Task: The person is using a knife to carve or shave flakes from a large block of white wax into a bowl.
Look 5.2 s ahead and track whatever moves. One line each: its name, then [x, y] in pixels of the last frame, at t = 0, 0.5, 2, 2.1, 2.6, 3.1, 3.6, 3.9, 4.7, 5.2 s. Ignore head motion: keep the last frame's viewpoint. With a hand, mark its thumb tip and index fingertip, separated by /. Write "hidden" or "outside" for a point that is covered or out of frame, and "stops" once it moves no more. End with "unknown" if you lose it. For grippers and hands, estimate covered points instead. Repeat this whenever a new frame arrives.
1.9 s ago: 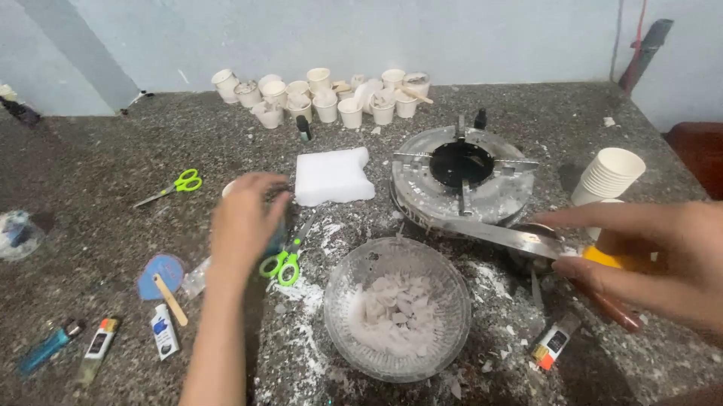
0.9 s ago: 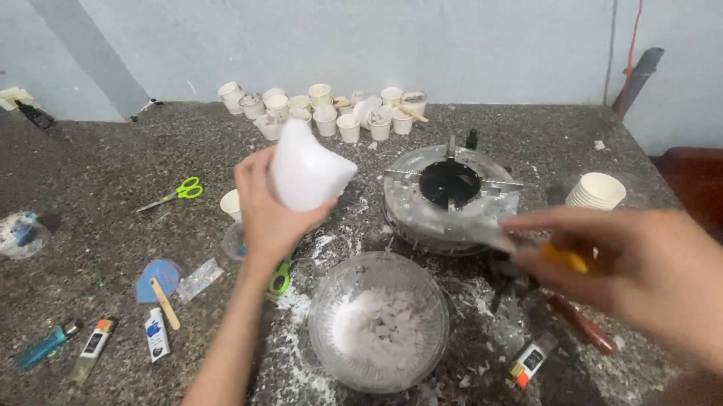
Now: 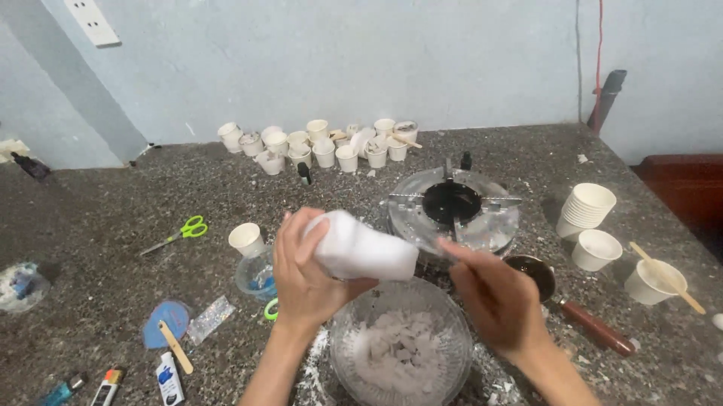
white wax block: [357, 248] [361, 251] [369, 262] [368, 263] [368, 265] stops
knife with yellow handle: [452, 250] [412, 284] [415, 291] [415, 290] [416, 290] [417, 288] [420, 287] [425, 286] [405, 303] [421, 288]
left hand: [384, 273]/[322, 229] [372, 260]/[304, 224] [369, 271]/[355, 272] [367, 270]/[355, 271] [375, 273]/[353, 270] [367, 271]/[353, 272] [363, 278]/[353, 274] [362, 279]/[354, 272] [352, 275]/[347, 284] [365, 271]/[356, 276]
right hand: [458, 273]/[447, 248] [421, 297]/[418, 244] [418, 310]/[432, 234] [419, 310]/[430, 234] [419, 312]/[430, 240] [421, 307]/[432, 237] [425, 308]/[431, 245] [435, 308]/[432, 251] [411, 324]/[426, 242] [426, 313]/[430, 247]

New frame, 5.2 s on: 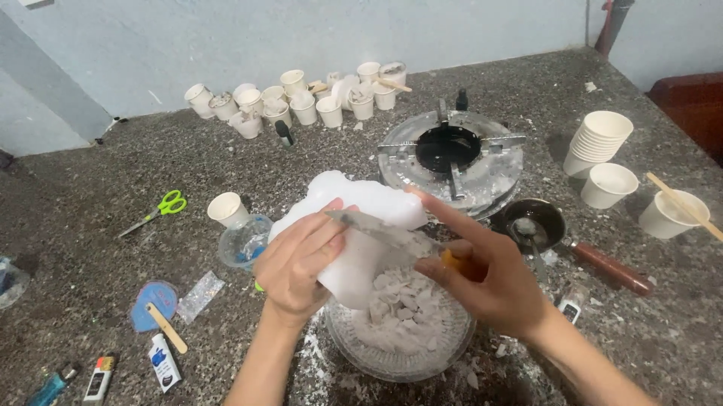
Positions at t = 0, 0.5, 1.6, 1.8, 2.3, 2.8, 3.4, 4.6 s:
knife with yellow handle: [416, 246] [397, 267] [406, 258] [408, 256] [412, 251] [416, 247] [410, 252] [411, 252]
left hand: [349, 232]/[339, 239] [346, 253]/[326, 251] [342, 249]/[331, 240] [341, 248]/[333, 236] [341, 241]/[331, 236] [347, 238]/[331, 236] stops
right hand: [423, 273]/[423, 198] [410, 291]/[421, 194] [417, 284]/[418, 200] [419, 283]/[418, 201] [421, 279]/[419, 202] [425, 274]/[416, 203] [421, 279]/[416, 200] [420, 281]/[418, 201]

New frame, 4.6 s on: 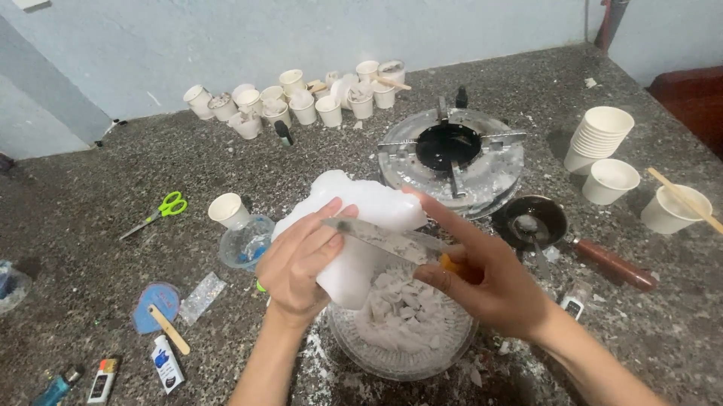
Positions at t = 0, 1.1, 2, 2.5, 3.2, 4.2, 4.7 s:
knife with yellow handle: [412, 250] [415, 247] [420, 245] [424, 246] [395, 285] [405, 275] [410, 273]
left hand: [345, 234]/[338, 237] [336, 243]/[330, 235] [348, 236]/[333, 239] [342, 240]/[333, 242] [341, 242]/[316, 253] [332, 249]/[329, 248] [336, 249]/[338, 244]
right hand: [422, 279]/[419, 199] [425, 274]/[418, 197] [430, 271]/[424, 201] [434, 273]/[422, 205] [409, 310]/[415, 194] [421, 297]/[417, 205] [423, 296]/[414, 211]

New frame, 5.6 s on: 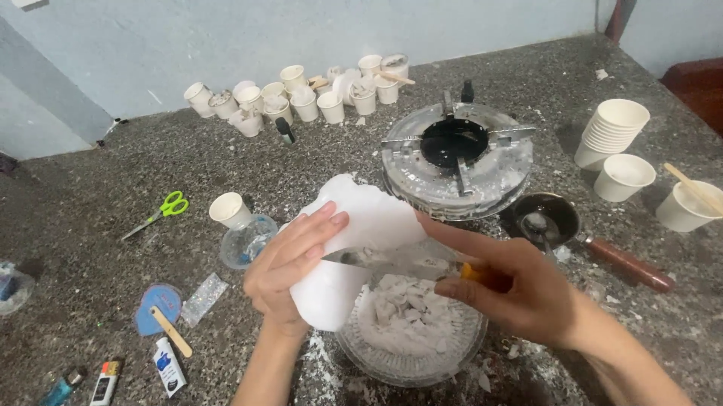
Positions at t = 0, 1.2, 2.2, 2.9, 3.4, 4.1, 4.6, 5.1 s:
knife with yellow handle: [427, 266] [425, 255] [429, 256] [429, 254] [437, 256] [422, 247] [433, 247] [430, 247]
left hand: [346, 267]/[323, 245] [361, 242]/[349, 265] [352, 252]/[347, 262] [349, 242]/[350, 263] [360, 245]/[346, 260] [340, 247]/[335, 264] [345, 246]/[342, 265] [333, 251]/[339, 263]
right hand: [444, 292]/[422, 217] [431, 279]/[420, 200] [439, 281]/[421, 205] [439, 280]/[419, 206] [448, 279]/[420, 219] [432, 274]/[416, 203] [443, 272]/[428, 215] [435, 272]/[426, 219]

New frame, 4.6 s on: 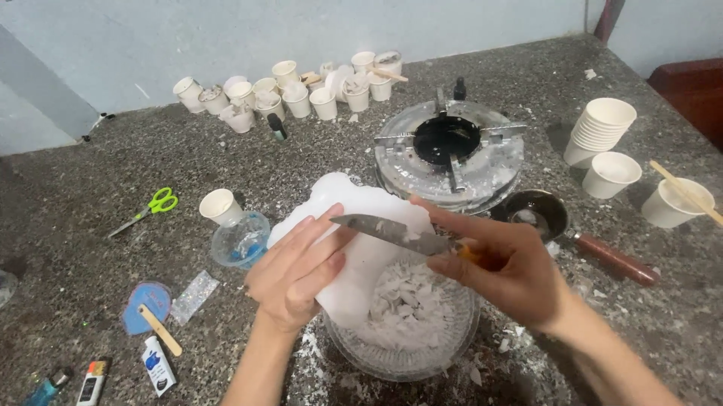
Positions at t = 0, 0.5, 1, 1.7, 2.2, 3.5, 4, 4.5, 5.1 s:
white wax block: [351, 239] [347, 236] [343, 229] [330, 224] [318, 217] [319, 216] [322, 217] [324, 219] [329, 221]
knife with yellow handle: [427, 242] [424, 243] [416, 255] [409, 257] [424, 237] [424, 240] [426, 240] stops
left hand: [339, 241]/[336, 261] [327, 247]/[333, 258] [346, 252]/[316, 236] [347, 240]/[289, 221] [338, 225]/[276, 217] [334, 223]/[278, 214] [337, 225]/[283, 218] [338, 229]/[284, 222] [343, 230]/[290, 223]
right hand: [437, 267]/[422, 210] [428, 267]/[420, 215] [418, 278]/[423, 200] [415, 280]/[411, 244] [430, 261]/[426, 231] [426, 263]/[403, 232] [422, 271]/[406, 237] stops

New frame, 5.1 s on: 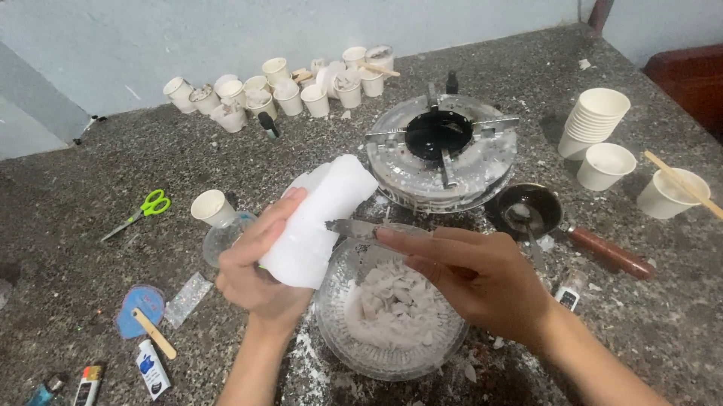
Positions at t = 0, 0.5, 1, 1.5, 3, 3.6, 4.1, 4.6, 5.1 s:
white wax block: [315, 220] [370, 238] [296, 212] [300, 215] [311, 220] [314, 221] [317, 223] [337, 225] [296, 215]
knife with yellow handle: [417, 240] [410, 239] [400, 247] [400, 249] [406, 249] [405, 250] [405, 251] [403, 248] [399, 247]
left hand: [331, 229]/[274, 222] [373, 250]/[337, 242] [315, 224]/[250, 221] [318, 227]/[254, 227] [326, 227]/[267, 225] [327, 238]/[272, 231] [332, 239]/[274, 230] [350, 243]/[319, 221] [316, 224]/[246, 228]
right hand: [411, 267]/[390, 234] [414, 272]/[396, 238] [404, 278]/[383, 243] stops

